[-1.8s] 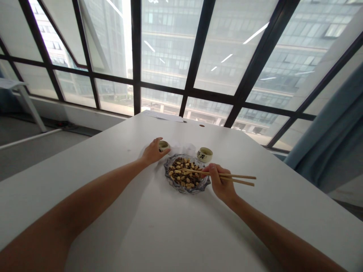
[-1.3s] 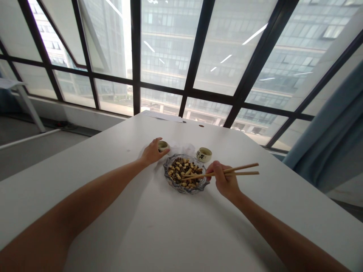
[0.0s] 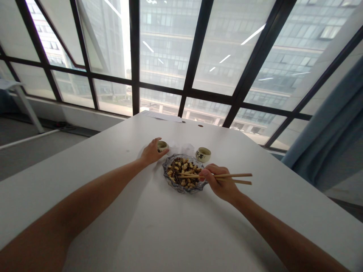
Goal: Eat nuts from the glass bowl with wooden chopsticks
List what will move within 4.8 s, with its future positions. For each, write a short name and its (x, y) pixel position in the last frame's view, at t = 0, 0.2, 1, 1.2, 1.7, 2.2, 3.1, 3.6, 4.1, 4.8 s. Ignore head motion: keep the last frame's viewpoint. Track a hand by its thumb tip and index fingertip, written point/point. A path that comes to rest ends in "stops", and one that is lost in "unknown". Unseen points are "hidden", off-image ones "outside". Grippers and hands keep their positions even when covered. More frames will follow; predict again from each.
pair of wooden chopsticks: (216, 177) (214, 178) (219, 169) (225, 170) (223, 191) (226, 179) (238, 174) (239, 171) (240, 175) (246, 170)
left hand: (167, 150)/(162, 139) (167, 150)/(162, 139) (168, 151)/(162, 139) (168, 153)/(164, 139) (170, 155)/(169, 142) (166, 150)/(160, 138) (187, 152)/(195, 140) (188, 144)/(187, 144) unknown
right hand: (202, 169)/(200, 181) (198, 170)/(198, 181) (218, 157)/(208, 167) (225, 159)/(214, 167) (216, 188)/(207, 184) (224, 169)/(212, 175) (235, 163)/(222, 167) (239, 160)/(225, 165) (231, 168)/(227, 170) (243, 158)/(231, 165)

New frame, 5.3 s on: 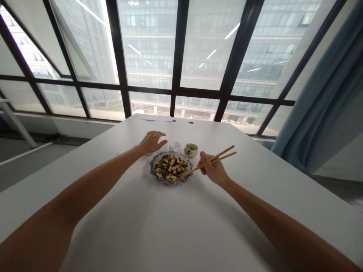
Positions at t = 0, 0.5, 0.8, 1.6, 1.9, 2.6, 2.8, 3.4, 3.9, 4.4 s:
pair of wooden chopsticks: (209, 163) (207, 158) (196, 162) (200, 158) (195, 161) (201, 162) (205, 160) (207, 156) (205, 162) (205, 163)
left hand: (167, 141)/(166, 136) (154, 147)/(148, 139) (155, 147)/(148, 140) (155, 148)/(150, 140) (156, 148)/(150, 140) (156, 148)/(150, 140) (156, 148)/(150, 140) (156, 152)/(153, 141) (155, 151)/(152, 140) (154, 148)/(149, 141)
right hand: (201, 151)/(199, 168) (197, 151)/(198, 161) (182, 158)/(191, 169) (190, 152)/(194, 161) (184, 157)/(193, 164) (185, 155)/(193, 164) (189, 152)/(195, 163) (195, 147)/(197, 158) (191, 154)/(195, 161) (191, 156)/(196, 164)

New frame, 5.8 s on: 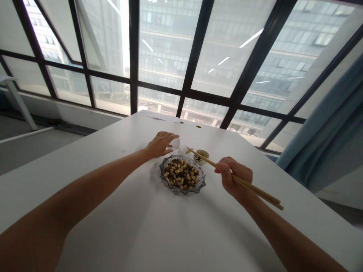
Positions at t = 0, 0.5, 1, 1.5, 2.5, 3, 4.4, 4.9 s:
pair of wooden chopsticks: (231, 176) (202, 158) (239, 166) (216, 173) (225, 173) (222, 174) (218, 173) (218, 190)
small nut: (188, 151) (174, 144) hidden hidden hidden hidden hidden hidden
left hand: (172, 150)/(179, 137) (175, 152)/(179, 135) (175, 151)/(174, 138) (160, 149)/(156, 139) (161, 151)/(153, 141) stops
right hand: (220, 163)/(217, 173) (193, 152)/(193, 157) (232, 152)/(223, 171) (207, 163)/(203, 173) (219, 162)/(211, 171) (219, 163)/(210, 171) (223, 162)/(213, 171) (206, 181)/(202, 185)

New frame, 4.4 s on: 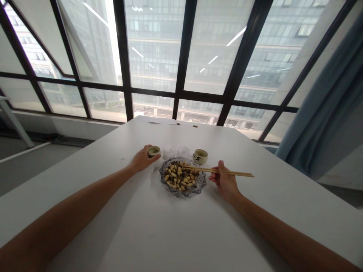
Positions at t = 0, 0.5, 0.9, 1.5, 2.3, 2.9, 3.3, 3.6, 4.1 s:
pair of wooden chopsticks: (218, 171) (219, 188) (222, 182) (223, 181) (223, 172) stops
small green ceramic cup: (154, 152) (154, 153) (155, 154) (155, 155) (155, 155) (157, 158) (154, 157) (154, 155) (152, 154)
left hand: (159, 155)/(152, 146) (160, 157)/(153, 146) (160, 159)/(154, 146) (160, 162)/(155, 147) (160, 163)/(155, 148) (159, 164)/(159, 149) (159, 163)/(156, 148) (159, 162)/(154, 148) (158, 157)/(152, 147)
right hand: (221, 160)/(213, 169) (206, 180)/(204, 185) (213, 172)/(209, 182) (213, 169)/(209, 181) (224, 162)/(214, 171) (227, 156)/(219, 168) (228, 158)/(217, 168) (224, 160)/(216, 167) (217, 162)/(213, 166)

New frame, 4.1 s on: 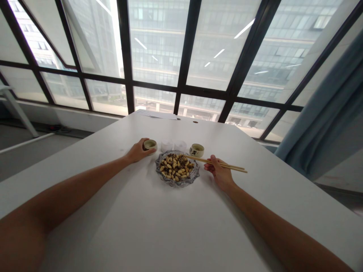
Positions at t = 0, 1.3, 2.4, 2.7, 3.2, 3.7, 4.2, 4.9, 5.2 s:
pair of wooden chopsticks: (217, 163) (217, 165) (207, 162) (207, 164) (213, 163) (213, 157) (210, 161) stops
left hand: (156, 149)/(150, 140) (188, 148)/(192, 134) (156, 147)/(152, 138) (156, 149)/(152, 137) (157, 149)/(150, 136) (157, 149)/(151, 137) (158, 151)/(152, 137) (157, 155)/(157, 141) (157, 154)/(157, 141)
right hand: (211, 155)/(208, 160) (211, 154)/(205, 156) (205, 152)/(202, 159) (200, 157)/(205, 166) (203, 154)/(210, 166) (216, 146)/(214, 156) stops

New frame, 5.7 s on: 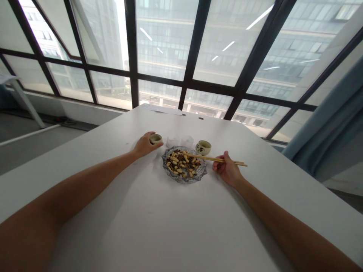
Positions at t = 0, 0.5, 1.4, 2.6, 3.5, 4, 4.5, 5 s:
pair of wooden chopsticks: (216, 159) (216, 160) (211, 152) (225, 150) (216, 160) (221, 157) (217, 159) (215, 157)
small nut: (185, 153) (187, 155) (181, 135) hidden hidden hidden hidden hidden
left hand: (162, 143)/(155, 133) (174, 142)/(172, 127) (175, 143)/(180, 129) (160, 141)/(155, 131) stops
right hand: (225, 147)/(218, 159) (224, 147)/(216, 159) (216, 148)/(207, 151) (215, 141)/(214, 151) (203, 155)/(209, 166) (210, 149)/(214, 162) (205, 153)/(211, 164) (218, 144)/(218, 155)

